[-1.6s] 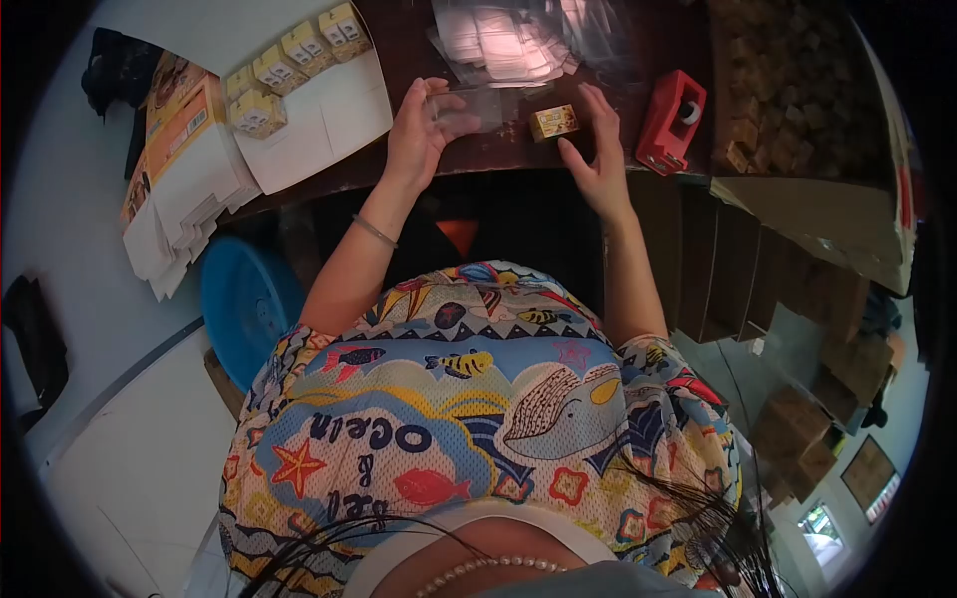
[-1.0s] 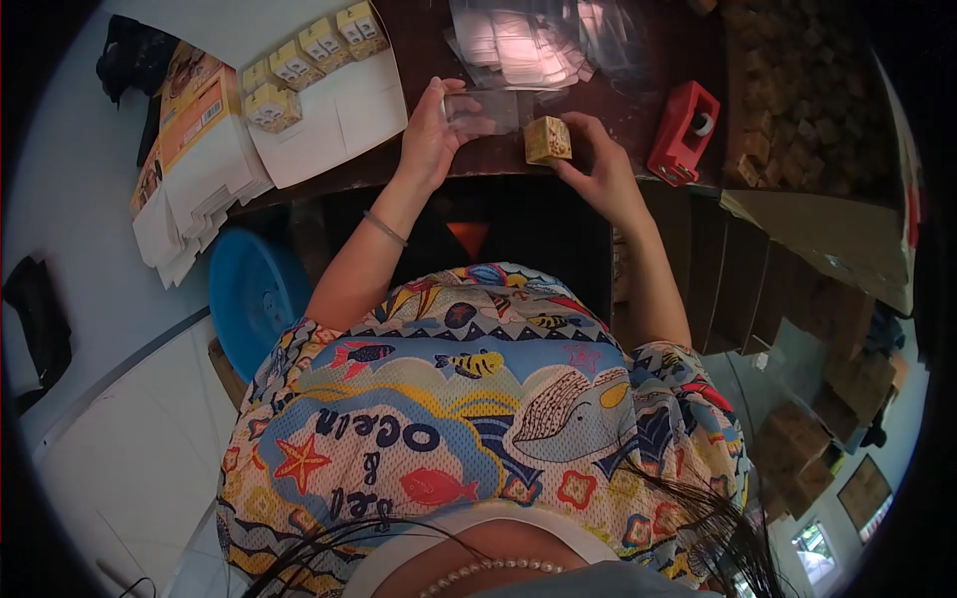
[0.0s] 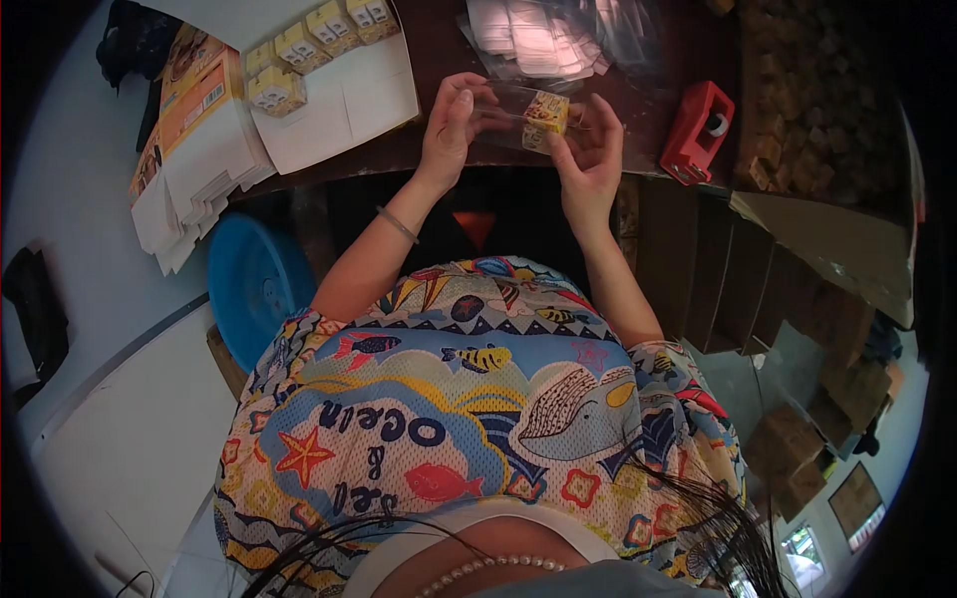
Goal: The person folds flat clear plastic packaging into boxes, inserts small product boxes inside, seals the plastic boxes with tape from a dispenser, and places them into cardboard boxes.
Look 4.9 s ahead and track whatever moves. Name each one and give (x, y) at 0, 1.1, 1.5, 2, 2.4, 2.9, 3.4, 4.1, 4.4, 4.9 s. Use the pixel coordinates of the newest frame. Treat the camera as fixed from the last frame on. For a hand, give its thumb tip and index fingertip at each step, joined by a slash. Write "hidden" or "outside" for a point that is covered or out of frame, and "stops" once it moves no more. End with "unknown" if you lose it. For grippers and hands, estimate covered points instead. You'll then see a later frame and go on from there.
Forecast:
small yellow product box: (544, 121) (471, 120) (489, 100) (498, 102) (498, 100) (502, 104) (499, 106) hidden hidden hidden
small yellow product box: hidden hidden hidden hidden (595, 29) (554, 127) (548, 133) (512, 104) (511, 108) (505, 109)
left hand: (463, 92)/(483, 83) (441, 95)/(487, 86) (505, 125)/(482, 84) (514, 126)/(488, 84) (513, 124)/(489, 84) (515, 127)/(493, 87) (513, 126)/(491, 85) (518, 136)/(500, 90) (520, 137)/(504, 88) (504, 110)/(518, 82)
right hand: (549, 137)/(592, 97) (513, 158)/(495, 122) (559, 21)/outside outside (613, 43)/(603, 17) (580, 83)/(573, 72) (555, 156)/(540, 107) (505, 130)/(517, 69) (529, 92)/(524, 72) (523, 155)/(517, 131)

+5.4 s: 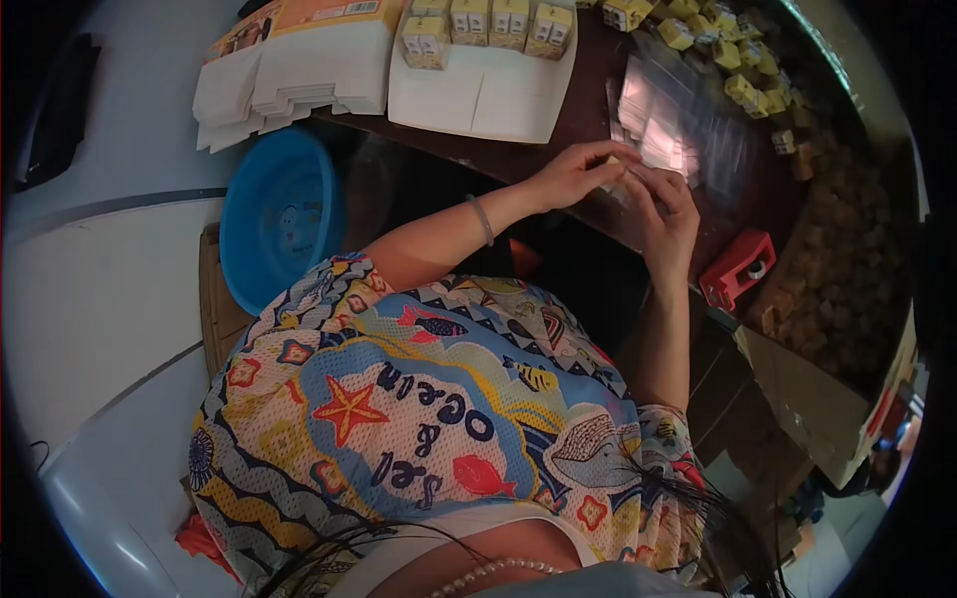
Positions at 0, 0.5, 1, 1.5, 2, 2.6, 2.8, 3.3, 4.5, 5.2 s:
clear plastic folding box: (618, 176) (617, 202) (639, 220) (695, 232) (714, 253) (730, 265) (727, 257) (710, 244) (721, 268) (662, 242)
small yellow product box: hidden hidden hidden hidden hidden hidden hidden hidden (721, 266) (655, 258)
small yellow product box: (615, 170) (615, 198) (635, 218) (673, 232) (706, 246) (724, 259) (722, 250) (705, 237) hidden (667, 228)
left hand: (622, 168)/(639, 160) (609, 227)/(626, 183) (617, 223)/(625, 163) (670, 247)/(708, 211) (693, 260)/(716, 235) (710, 270)/(734, 255) (709, 261)/(732, 243) (697, 243)/(710, 234) (714, 267)/(728, 260) (659, 191)/(670, 223)
right hand: (633, 187)/(635, 162) (631, 187)/(632, 175) (614, 214)/(643, 181) (678, 251)/(690, 218) (705, 269)/(757, 278) (732, 299)/(720, 297) (701, 288)/(689, 291) (680, 250)/(671, 257) (710, 299)/(705, 293) (629, 265)/(666, 248)

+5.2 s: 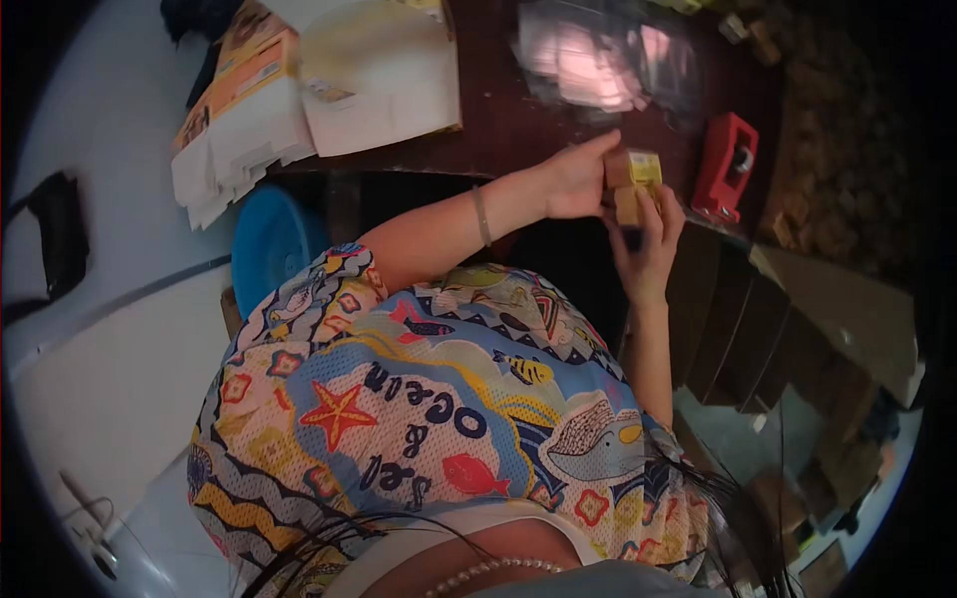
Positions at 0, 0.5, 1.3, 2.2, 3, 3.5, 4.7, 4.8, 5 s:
clear plastic folding box: (632, 185) (387, 57) stops
small yellow product box: (631, 205) (392, 69) stops
small yellow product box: (634, 169) (384, 51) stops
clear plastic folding box: hidden hidden (600, 1) (537, 170) (533, 164) (546, 167) (535, 239) (529, 246) (525, 226)
left hand: (619, 132)/(644, 163) (433, 155)/(426, 135) (511, 158)/(515, 137) (534, 165)/(589, 154) (518, 182)/(566, 145) (549, 209)/(566, 169) (540, 232)/(558, 225) (536, 262)/(552, 229) (548, 266)/(547, 209)
right hand: (613, 221)/(642, 191) (407, 71)/(391, 37) (619, 31)/outside (579, 113)/(572, 111) (556, 258)/(549, 235) (580, 157)/(576, 145) (532, 220)/(532, 200) stops

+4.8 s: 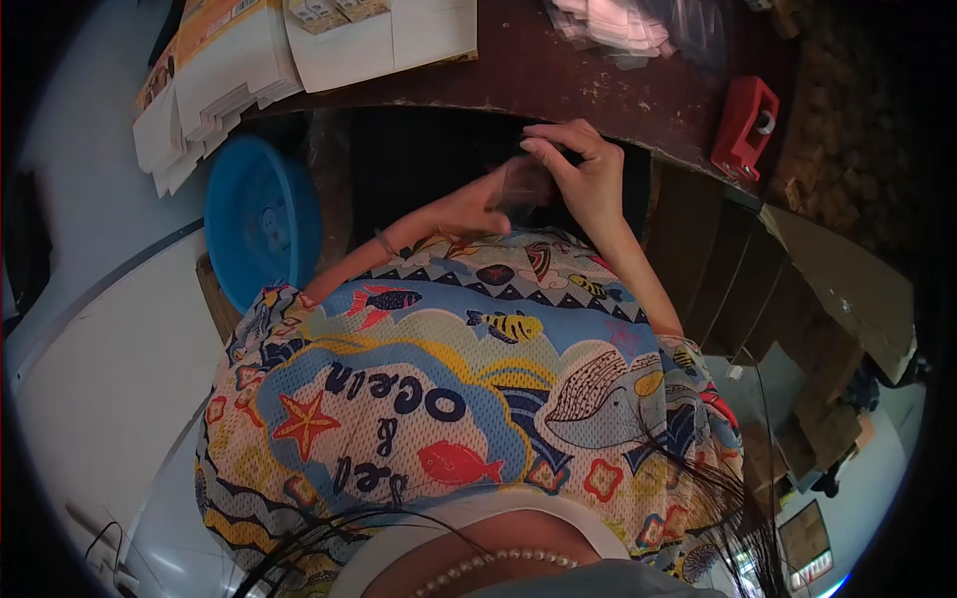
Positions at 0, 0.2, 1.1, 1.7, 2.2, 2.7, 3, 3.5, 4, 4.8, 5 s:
clear plastic folding box: (522, 182) (517, 161) (590, 71) (595, 80) (600, 95) (590, 91) (586, 86) (556, 65) (554, 75) (558, 90) (562, 119)
small yellow product box: hidden hidden (815, 25) (815, 25) (829, 32) (822, 61) (793, 88) (654, 97) (643, 88) (598, 104) (545, 100)
left hand: (530, 200)/(546, 165) (543, 204)/(541, 143) (575, 87)/(565, 20) (536, 32)/(552, 37) (543, 42)/(571, 53) (556, 55)/(580, 61) (530, 43)/(555, 51) (507, 20)/(537, 39) (503, 32)/(537, 39) (515, 53)/(539, 53) (532, 69)/(557, 72)
right hand: (529, 150)/(529, 133) (533, 150)/(530, 131) (586, 107)/(628, 31) outside/(739, 10) outside (810, 48)/(814, 39) (772, 99)/(782, 63) (634, 123)/(642, 79) (612, 102)/(645, 58) (607, 130)/(604, 103) (572, 180)/(557, 125)

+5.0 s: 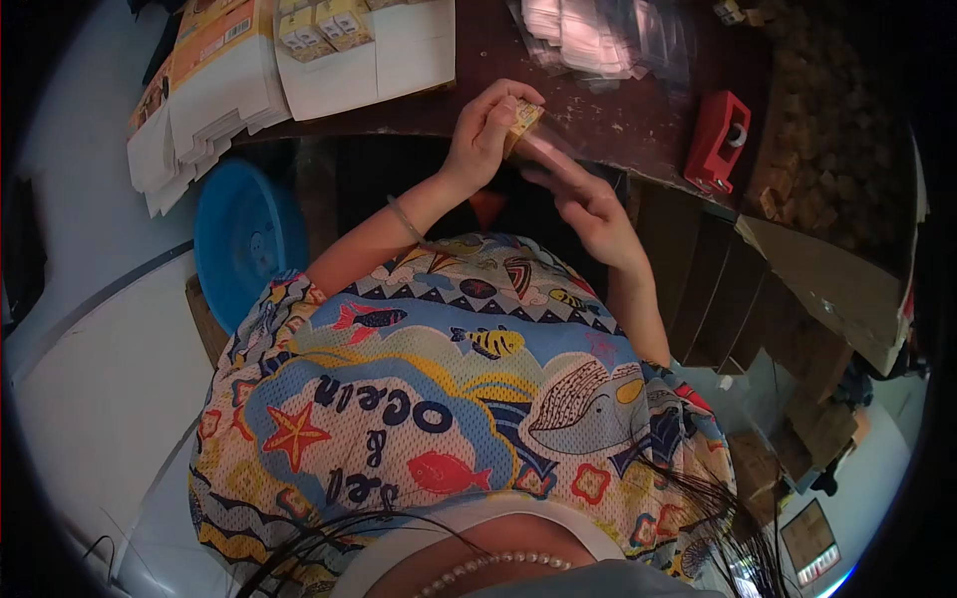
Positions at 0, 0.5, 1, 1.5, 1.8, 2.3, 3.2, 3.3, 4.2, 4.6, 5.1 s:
clear plastic folding box: (538, 144) (544, 145) (550, 92) (550, 89) (545, 102) (537, 96) (529, 93) (531, 97) (580, 114) (581, 118) (642, 114)
small yellow product box: (519, 127) (552, 170) (557, 77) (546, 80) hidden hidden hidden hidden (607, 139) hidden hidden
small yellow product box: hidden hidden hidden hidden (554, 90) (538, 90) (529, 89) (531, 94) (583, 100) (582, 114) (643, 113)
left hand: (509, 97)/(533, 99) (546, 162)/(565, 101) (558, 118)/(536, 69) (557, 117)/(536, 69) (553, 127)/(542, 75) (541, 113)/(539, 64) (532, 85)/(540, 55) (538, 120)/(537, 69) (576, 89)/(588, 57) (585, 119)/(596, 89) (654, 140)/(665, 115)
right hand: (548, 201)/(533, 150) (583, 137)/(558, 118) outside outside (574, 101)/(549, 52) (555, 81)/(546, 67) (549, 82)/(544, 64) (546, 81)/(542, 65) (596, 132)/(603, 97) (583, 152)/(609, 110) (741, 172)/(743, 166)

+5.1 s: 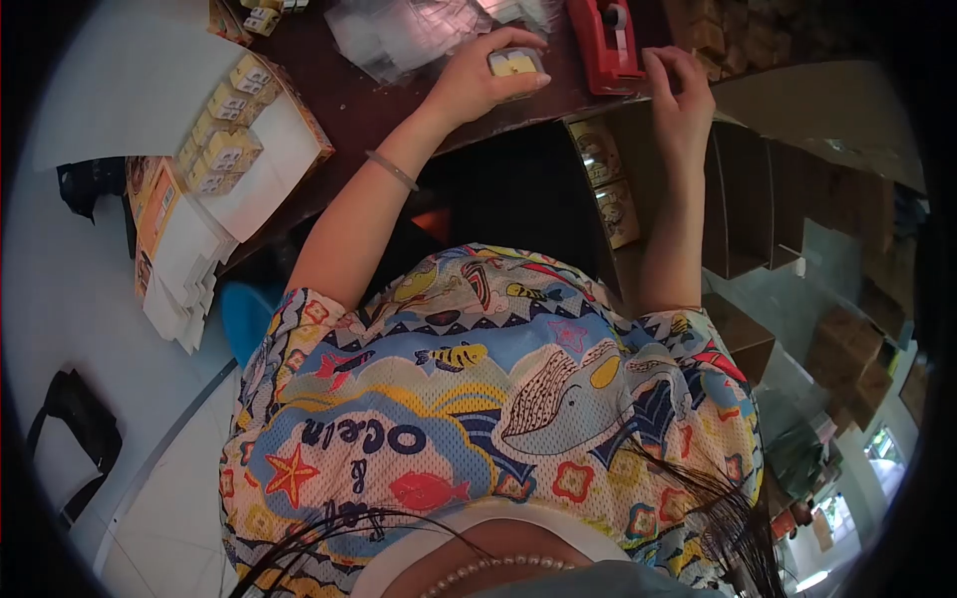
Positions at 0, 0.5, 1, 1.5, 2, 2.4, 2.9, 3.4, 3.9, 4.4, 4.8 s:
clear plastic folding box: (516, 66) (577, 62) (579, 61) (539, 84) (521, 100) (516, 107) (547, 76) (581, 73) (565, 70) (520, 68) (395, 85)
small yellow product box: hidden hidden hidden hidden (540, 105) (544, 89) (549, 68) (582, 70) (565, 64) (517, 52) (372, 94)
small yellow product box: (516, 64) (577, 60) (577, 60) (539, 84) (503, 96) (515, 118) (541, 92) (534, 89) (528, 86) (522, 84) (414, 78)
left hand: (540, 83)/(540, 51) (600, 85)/(602, 56) (599, 84)/(602, 55) (547, 67)/(557, 62) (474, 58)/(495, 54) (509, 52)/(509, 44) (499, 73)/(500, 42) (588, 78)/(606, 54) (570, 68)/(588, 47) (519, 42)/(527, 27) (224, 135)/(220, 72)
right hand: (648, 58)/(650, 50) (628, 63)/(624, 70) (621, 99)/(614, 100) (553, 102)/(552, 106) (553, 98)/(561, 75) (531, 76)/(537, 54) (534, 95)/(548, 42) (630, 57)/(626, 64) (589, 103)/(576, 105) (539, 114)/(552, 97) (408, 108)/(403, 45)

